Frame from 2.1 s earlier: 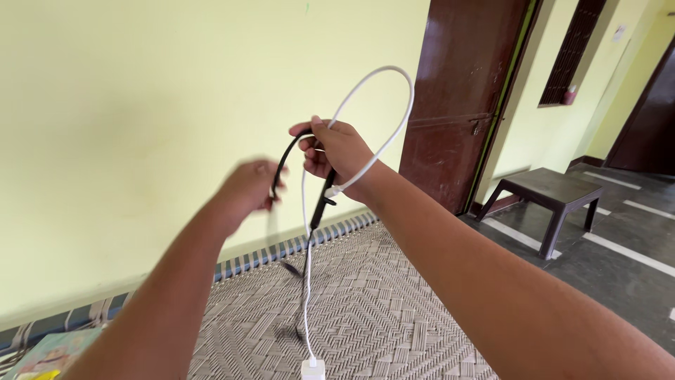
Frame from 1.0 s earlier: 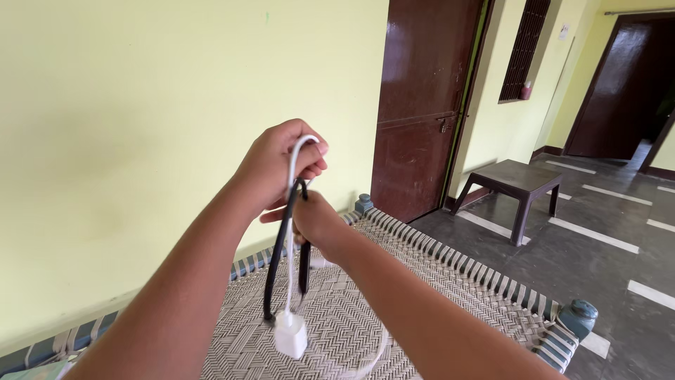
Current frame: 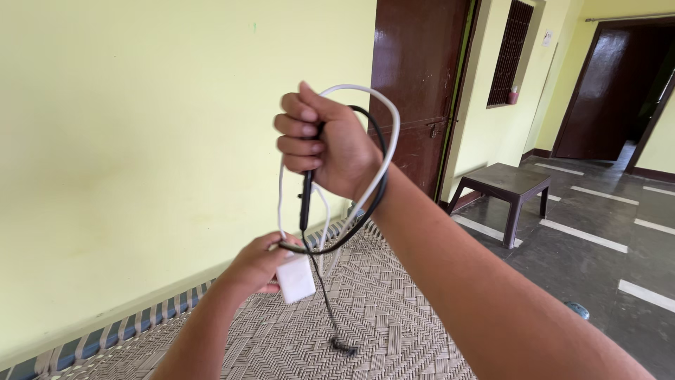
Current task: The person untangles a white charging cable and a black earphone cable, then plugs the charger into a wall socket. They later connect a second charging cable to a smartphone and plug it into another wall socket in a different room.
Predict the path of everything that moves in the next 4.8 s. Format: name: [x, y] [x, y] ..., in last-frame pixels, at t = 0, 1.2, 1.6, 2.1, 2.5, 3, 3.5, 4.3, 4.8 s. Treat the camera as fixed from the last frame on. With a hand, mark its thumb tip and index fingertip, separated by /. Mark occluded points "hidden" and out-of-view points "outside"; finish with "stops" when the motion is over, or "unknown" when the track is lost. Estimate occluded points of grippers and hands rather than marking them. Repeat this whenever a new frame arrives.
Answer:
white charger with cable: [295, 279] [226, 238] [263, 229] [243, 249] [22, 308] hidden hidden hidden hidden
black neckband earphones: [337, 185] [387, 211] [335, 218] [301, 207] [144, 232] hidden hidden hidden hidden
left hand: [292, 247]/[301, 247] [262, 239]/[217, 244] [261, 191]/[267, 197] [273, 204]/[252, 223] [24, 219]/[11, 271] unknown
right hand: [302, 80]/[313, 120] [403, 160]/[403, 157] [328, 203]/[323, 205] [303, 172]/[289, 179] [151, 180]/[132, 203] unknown

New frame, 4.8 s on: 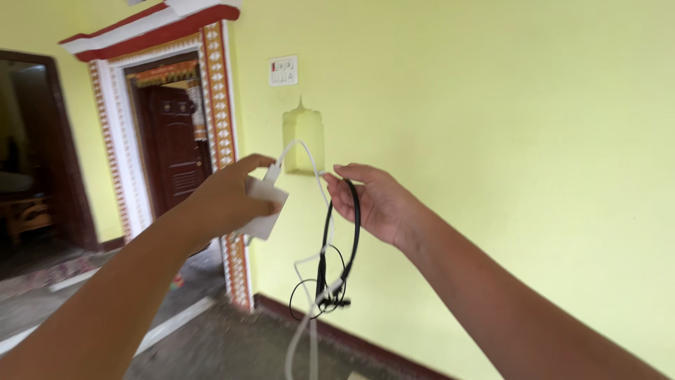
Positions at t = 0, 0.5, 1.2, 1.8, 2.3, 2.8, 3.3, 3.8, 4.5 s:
white charger with cable: [262, 208] [271, 128] [249, 101] [262, 85] [262, 76] [258, 76] [266, 70] [282, 62] [287, 64]
black neckband earphones: [342, 237] [331, 168] [286, 124] [294, 100] [287, 91] [283, 88] [289, 87] [295, 84] [318, 77]
left hand: [279, 208]/[277, 170] [270, 138]/[279, 120] [246, 108]/[256, 96] [259, 90]/[268, 76] [259, 82]/[265, 69] [256, 81]/[261, 69] [264, 76]/[267, 64] [280, 69]/[281, 59] [287, 71]/[286, 58]
right hand: [340, 170]/[340, 174] [314, 128]/[312, 123] [276, 96]/[275, 96] [285, 72]/[281, 76] [278, 62]/[276, 64] [272, 61]/[272, 62] [279, 63]/[280, 66] [287, 64]/[290, 67] [309, 52]/[315, 53]

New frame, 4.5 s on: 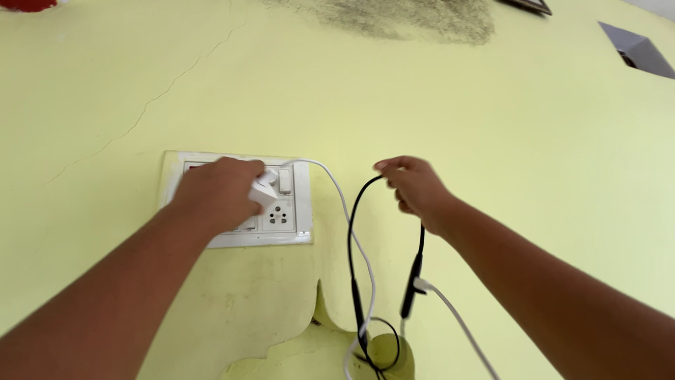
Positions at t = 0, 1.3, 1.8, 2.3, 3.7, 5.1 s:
white charger with cable: [263, 191] [302, 200] [298, 198] [296, 196] [282, 191] [287, 196]
black neckband earphones: [385, 237] [350, 267] [348, 259] [344, 257] [336, 255] [339, 252]
left hand: [260, 212]/[261, 175] [308, 209]/[304, 169] [303, 211]/[297, 162] [300, 210]/[296, 160] [287, 201]/[277, 153] [292, 207]/[285, 164]
right hand: [381, 169]/[381, 174] [332, 200]/[336, 211] [323, 195]/[330, 204] [317, 192]/[326, 200] [309, 196]/[316, 204] [314, 192]/[323, 202]

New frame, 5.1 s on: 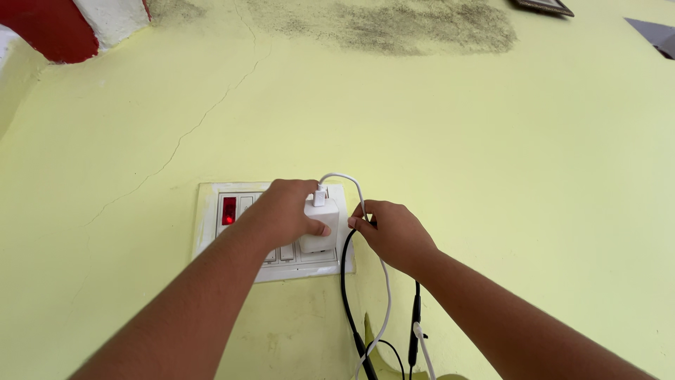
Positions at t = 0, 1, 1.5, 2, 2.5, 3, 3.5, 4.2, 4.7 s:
white charger with cable: [320, 224] [326, 231] [332, 231] [332, 235] [323, 233] [326, 234] [325, 231] [321, 236] [318, 239]
black neckband earphones: [380, 283] [356, 306] [365, 309] [367, 309] [363, 304] [359, 321] [431, 348] [460, 325] [415, 366]
left hand: [326, 236]/[315, 190] [322, 255]/[322, 216] [321, 245]/[319, 226] [323, 253]/[317, 231] [320, 257]/[311, 233] [316, 254]/[315, 225] [316, 249]/[305, 215] [327, 205]/[321, 209] [268, 291]/[285, 253]
right hand: [349, 218]/[358, 228] [327, 262]/[344, 222] [328, 261]/[330, 220] [330, 259]/[329, 224] [329, 259]/[329, 223] [329, 270]/[334, 226] [377, 294]/[383, 228] [393, 257]/[385, 215] [360, 302]/[357, 282]

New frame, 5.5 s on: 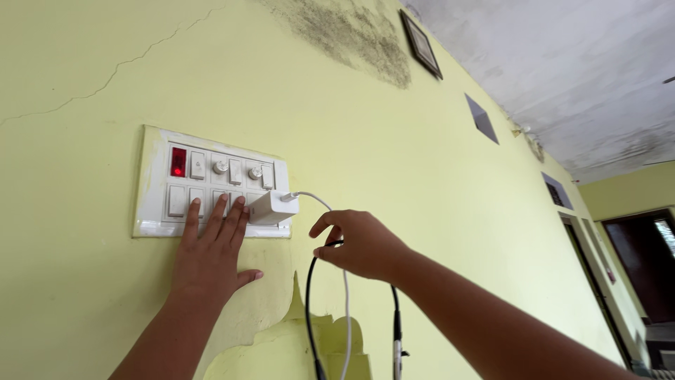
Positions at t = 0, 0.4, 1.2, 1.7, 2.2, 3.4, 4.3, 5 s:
black neckband earphones: [352, 296] [353, 294] [460, 246] [553, 231] [649, 228] [368, 258] [356, 268] [416, 272]
left hand: [261, 275]/[246, 209] [257, 262]/[243, 211] [349, 201]/[344, 210] [373, 167]/[366, 172] [314, 175]/[309, 173] [232, 198]/[251, 192] [212, 233]/[234, 197] [226, 232]/[240, 201]
right hand: [317, 255]/[316, 240] [317, 245]/[319, 234] [376, 192]/[374, 190] [379, 212]/[380, 208] [388, 205]/[384, 200] [294, 247]/[289, 229] [289, 268]/[288, 231] [335, 244]/[325, 240]

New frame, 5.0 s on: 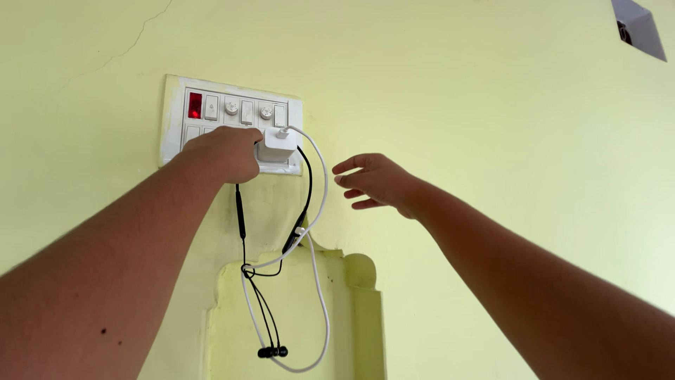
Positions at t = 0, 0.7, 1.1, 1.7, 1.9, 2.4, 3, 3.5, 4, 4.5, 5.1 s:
left hand: [237, 166]/[257, 139] [218, 157]/[245, 122] [176, 124]/[218, 85] [204, 95]/[267, 52] [362, 74]/[405, 37] unknown
right hand: [338, 181]/[336, 177] [335, 171]/[327, 169] [327, 147]/[320, 148] [514, 50]/[455, 88] unknown

